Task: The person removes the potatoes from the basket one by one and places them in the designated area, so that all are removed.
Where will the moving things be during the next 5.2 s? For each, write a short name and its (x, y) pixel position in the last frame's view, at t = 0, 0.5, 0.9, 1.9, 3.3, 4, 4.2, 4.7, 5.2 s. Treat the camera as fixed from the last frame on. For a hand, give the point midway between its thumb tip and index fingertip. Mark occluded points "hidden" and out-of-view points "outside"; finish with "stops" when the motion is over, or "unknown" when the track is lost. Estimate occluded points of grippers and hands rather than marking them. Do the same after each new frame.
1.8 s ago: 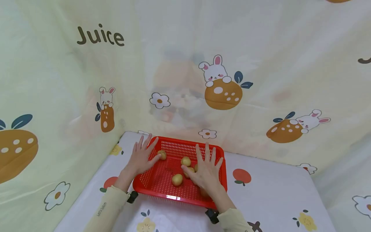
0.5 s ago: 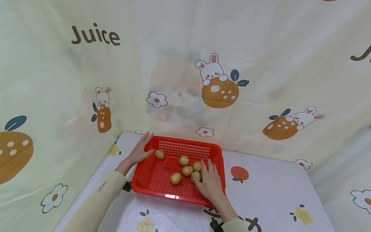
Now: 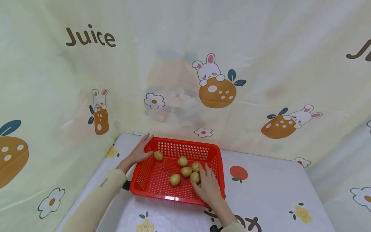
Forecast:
yellow potato: hidden hidden hidden (200, 174) (198, 175) (225, 153) (233, 155) (237, 167) (238, 169)
right hand: (201, 170) (201, 170) (203, 172) (208, 175) (205, 170) (233, 149) (241, 151) (246, 163) (247, 163)

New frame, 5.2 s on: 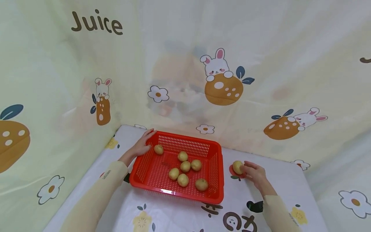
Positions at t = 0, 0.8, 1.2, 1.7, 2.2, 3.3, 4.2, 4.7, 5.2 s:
yellow potato: (196, 165) (196, 165) (196, 165) (196, 165) (196, 165) (209, 150) (253, 156) (260, 170) (257, 173)
right hand: (247, 162) (218, 142) (207, 143) (202, 151) (199, 156) (214, 142) (257, 150) (265, 163) (262, 167)

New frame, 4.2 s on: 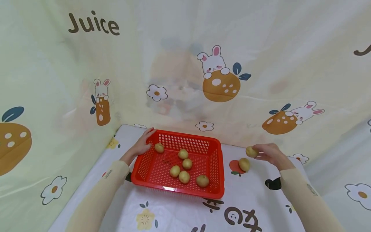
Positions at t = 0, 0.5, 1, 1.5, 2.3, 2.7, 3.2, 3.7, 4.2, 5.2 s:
yellow potato: (252, 151) (259, 165) (256, 168) stops
darker brownish potato: (202, 180) (202, 180) (202, 180) (202, 180) (202, 180) (202, 180) (202, 180) (202, 181) (200, 177) (220, 147)
right hand: (256, 145) (264, 159) (261, 162) unknown

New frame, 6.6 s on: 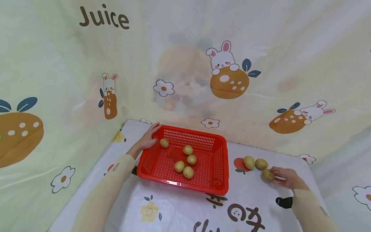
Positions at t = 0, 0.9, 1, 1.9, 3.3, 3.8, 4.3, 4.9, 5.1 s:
yellow potato: (188, 150) (188, 150) (188, 150) (188, 150) (185, 150) (185, 150) (196, 147) (217, 142) (230, 147)
right hand: (273, 167) (257, 148) (250, 143) (210, 142) (193, 148) (193, 146) (203, 143) (224, 139) (237, 143)

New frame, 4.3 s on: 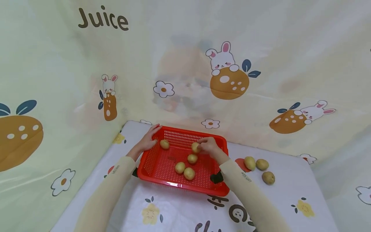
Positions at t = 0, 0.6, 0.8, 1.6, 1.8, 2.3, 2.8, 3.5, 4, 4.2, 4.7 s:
yellow potato: (196, 148) (217, 142) (231, 148) (248, 178) (247, 181) stops
right hand: (203, 144) (224, 140) (238, 143) (252, 173) (251, 175) (250, 170) (235, 146) (207, 146) (201, 154) (198, 155) (197, 154)

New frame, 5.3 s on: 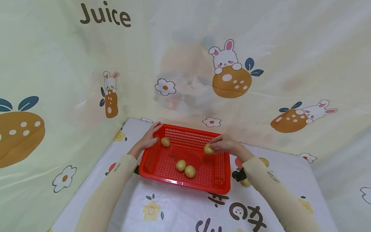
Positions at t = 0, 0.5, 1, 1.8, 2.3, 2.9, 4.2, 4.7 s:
yellow potato: (209, 149) (234, 152) (255, 170) (258, 180) stops
right hand: (214, 144) (239, 147) (259, 165) (262, 173) (262, 170) (240, 148) (195, 162) (195, 165)

